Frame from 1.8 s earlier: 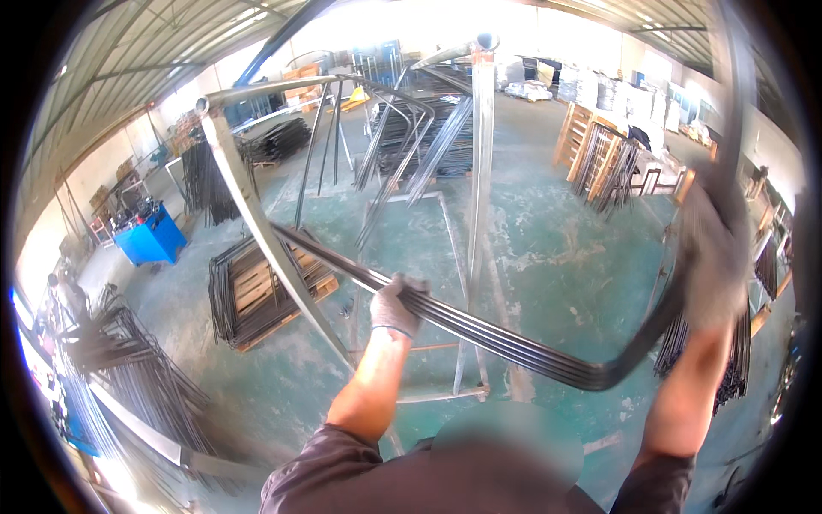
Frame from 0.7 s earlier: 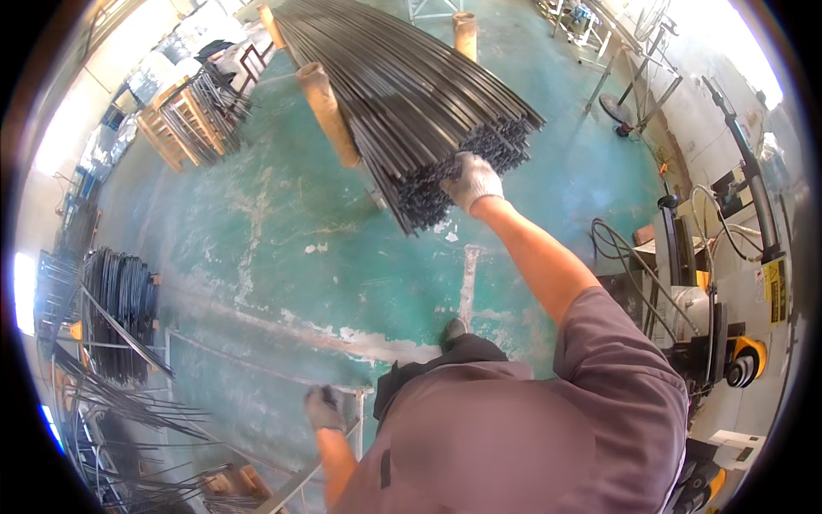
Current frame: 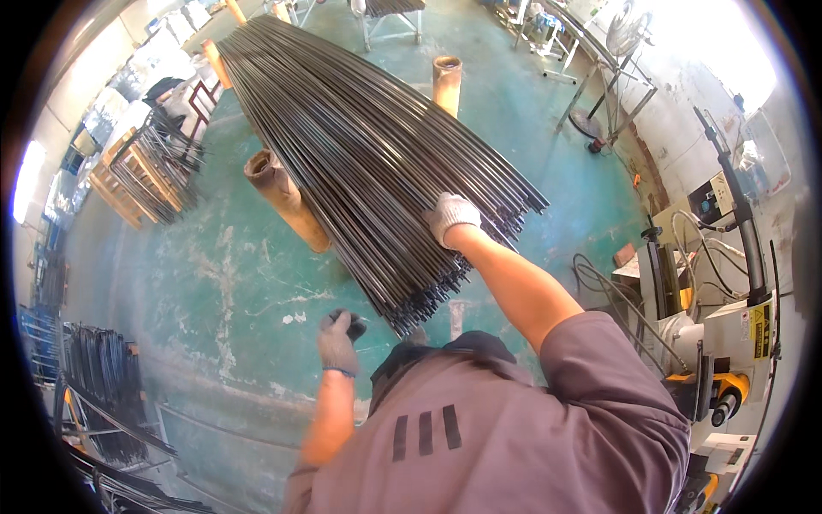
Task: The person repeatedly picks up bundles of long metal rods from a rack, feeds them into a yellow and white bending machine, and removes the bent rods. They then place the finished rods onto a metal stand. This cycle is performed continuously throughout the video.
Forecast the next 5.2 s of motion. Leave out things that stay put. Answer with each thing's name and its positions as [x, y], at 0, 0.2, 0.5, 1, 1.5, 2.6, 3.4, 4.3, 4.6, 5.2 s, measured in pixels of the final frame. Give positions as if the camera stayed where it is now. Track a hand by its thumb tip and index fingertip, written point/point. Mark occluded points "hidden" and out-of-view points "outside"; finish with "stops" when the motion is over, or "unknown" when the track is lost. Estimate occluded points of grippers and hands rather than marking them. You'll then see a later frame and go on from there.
bundle of long dark metal rods: hidden hidden [357, 137] [357, 140] [406, 199] [634, 434] [692, 428] [688, 433] [692, 432] [698, 395]
left hand: [344, 312]/[344, 307] [346, 279]/[347, 274] [364, 266]/[364, 261] [376, 249]/[379, 248] [399, 177]/[412, 182] [671, 367]/[672, 360] [697, 281]/[698, 289] [697, 270]/[696, 276] [702, 304]/[700, 309] [693, 250]/[694, 262]
right hand: [425, 214]/[445, 208] [431, 215]/[449, 211] [432, 204]/[436, 207] [420, 197]/[440, 226] [594, 437]/[603, 429] [620, 479]/[619, 475] [685, 466]/[685, 461] [678, 477]/[677, 473] [692, 445]/[684, 446] [679, 477]/[677, 469]

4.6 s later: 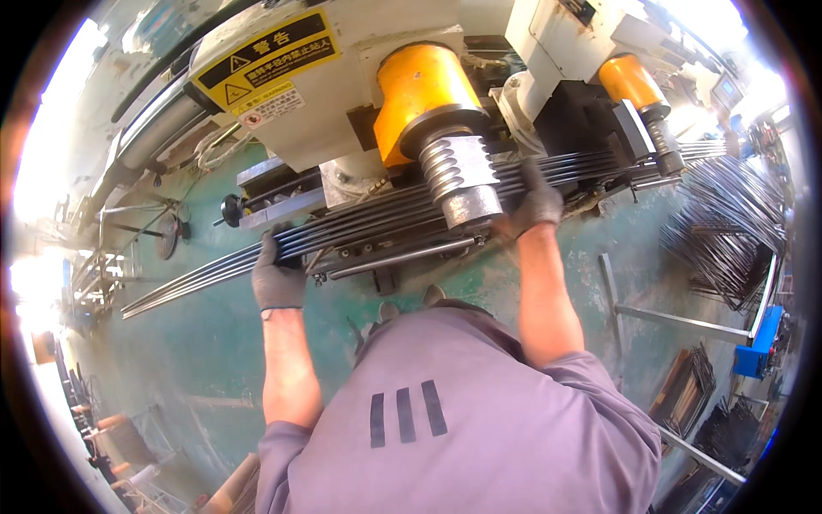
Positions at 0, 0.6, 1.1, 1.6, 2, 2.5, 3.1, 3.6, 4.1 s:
bundle of long dark metal rods: [498, 182] [419, 207] [369, 221] [411, 229] [478, 224] [478, 224] [478, 224] [494, 151] [485, 156]
left hand: [263, 238]/[273, 228] [203, 285]/[215, 267] [137, 311]/[140, 300] [139, 308]/[141, 298] [198, 309]/[211, 304] [365, 273]/[357, 263] [373, 268]/[369, 260] [274, 251]/[275, 241] [183, 242]/[202, 224]
right hand: [527, 159]/[524, 160] [583, 152]/[565, 149] [509, 336]/[517, 312] [546, 324]/[535, 327] [525, 298]/[518, 308] [544, 238]/[542, 248] [554, 244]/[548, 244] [586, 135]/[576, 132] [578, 130]/[569, 131]

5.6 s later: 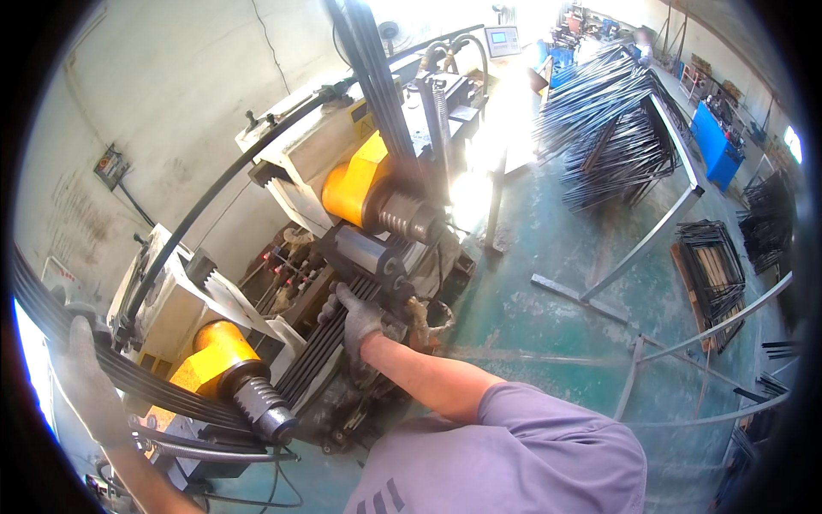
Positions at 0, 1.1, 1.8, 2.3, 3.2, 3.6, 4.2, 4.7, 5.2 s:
bundle of long dark metal rods: [319, 350] [323, 349] [339, 345] [337, 351] [419, 404] [453, 452] [552, 501] [564, 491] [589, 513]
left hand: [76, 323]/[65, 291] [61, 297]/[53, 284] [100, 364]/[88, 341] [102, 360]/[104, 360] outside unknown
right hand: [340, 284]/[334, 290] [345, 282]/[340, 288] [352, 290]/[348, 298] [351, 304]/[348, 302] [420, 339]/[414, 343] [398, 413]/[395, 414] outside outside outside

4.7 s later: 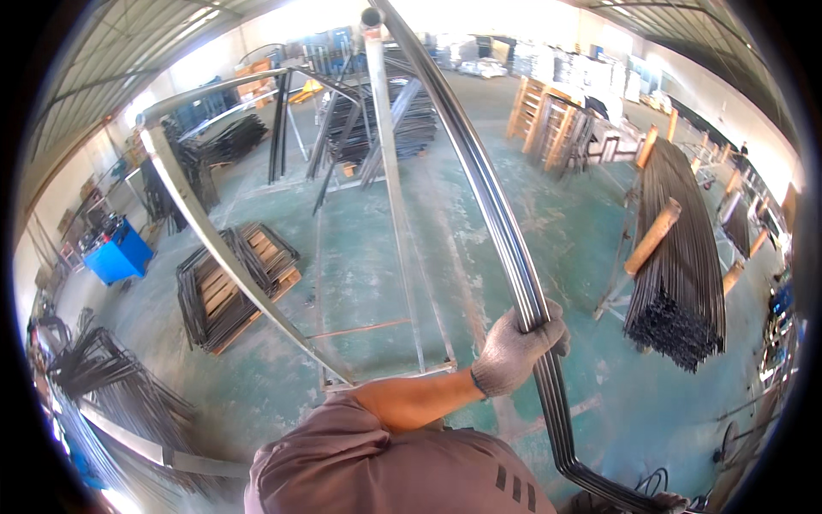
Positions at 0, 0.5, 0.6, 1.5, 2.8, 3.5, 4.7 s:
bundle of long dark metal rods: [604, 488] [619, 458] [627, 459] [353, 219] hidden hidden hidden
left hand: [563, 323]/[561, 312] [567, 306]/[564, 292] [541, 319]/[538, 304] [285, 232]/[290, 230] [631, 291]/[628, 293] [678, 278]/[677, 279] [695, 281]/[694, 288]
right hand: [672, 504]/[675, 496] [700, 457]/[693, 459] [713, 450]/[705, 452] [269, 105]/[297, 73] [705, 308]/[719, 319] [704, 310]/[705, 314] [697, 329]/[695, 344]

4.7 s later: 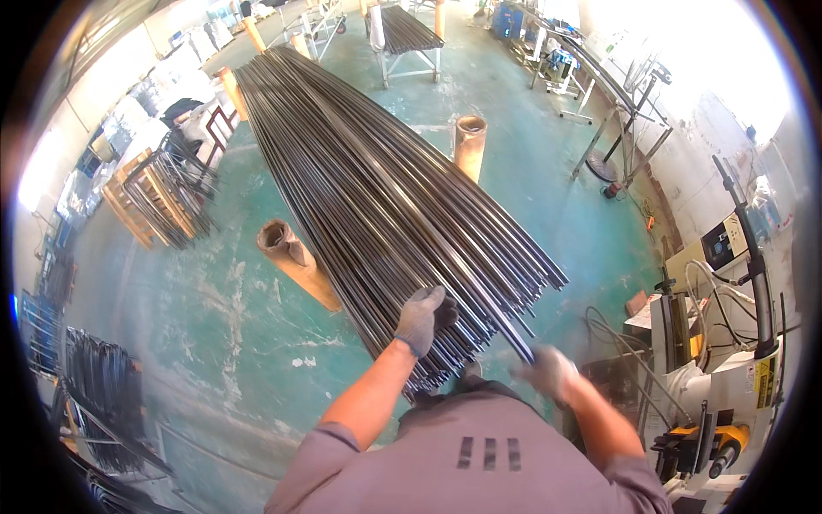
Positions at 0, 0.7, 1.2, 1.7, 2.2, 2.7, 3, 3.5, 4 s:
bundle of long dark metal rods: [392, 195] [489, 325] [660, 502] [688, 498] [716, 475] [711, 488] [713, 491] [717, 478] [706, 439]
left hand: [439, 288]/[447, 291] [511, 334]/[515, 339] [637, 414]/[640, 411] [719, 347]/[718, 346] [722, 325]/[721, 334] [712, 349]/[712, 353] [712, 358]/[711, 362] [710, 338]/[709, 343] [711, 337]/[710, 346]
right hand: [514, 370]/[528, 372] [584, 500]/[585, 500] outside/[606, 512] outside [690, 502]/[687, 500] outside [687, 500]/[681, 501] outside outside/[676, 506]

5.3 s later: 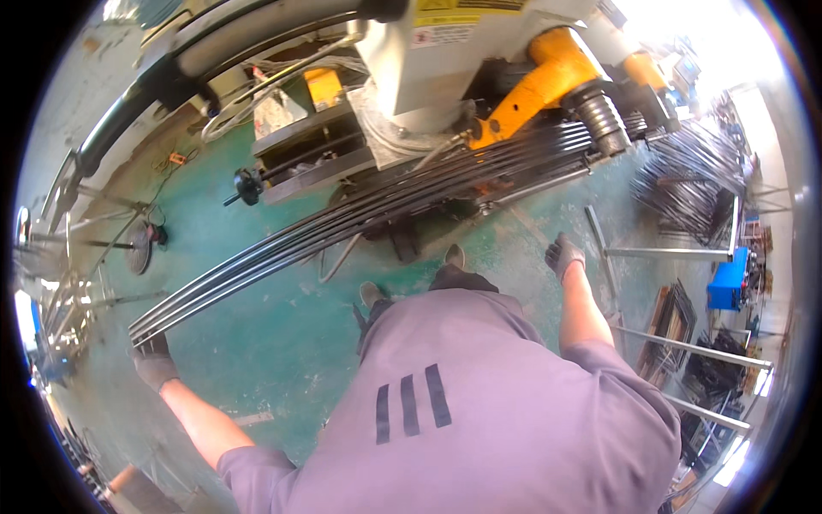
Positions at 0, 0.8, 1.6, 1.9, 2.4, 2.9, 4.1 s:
bundle of long dark metal rods: [482, 167] [607, 126] [607, 126] [607, 126] [607, 126] [612, 125] [595, 116]
left hand: [135, 347]/[138, 331] [482, 223]/[475, 227] [423, 249]/[422, 246] [406, 260]/[410, 251] [330, 243]/[349, 217] outside [685, 15]/outside
right hand: [561, 235]/[559, 244] [568, 193]/[569, 196] [566, 223]/[567, 228] [580, 189]/[577, 190] [617, 142]/[606, 136] [612, 92]/[605, 86] [612, 90]/[607, 87]

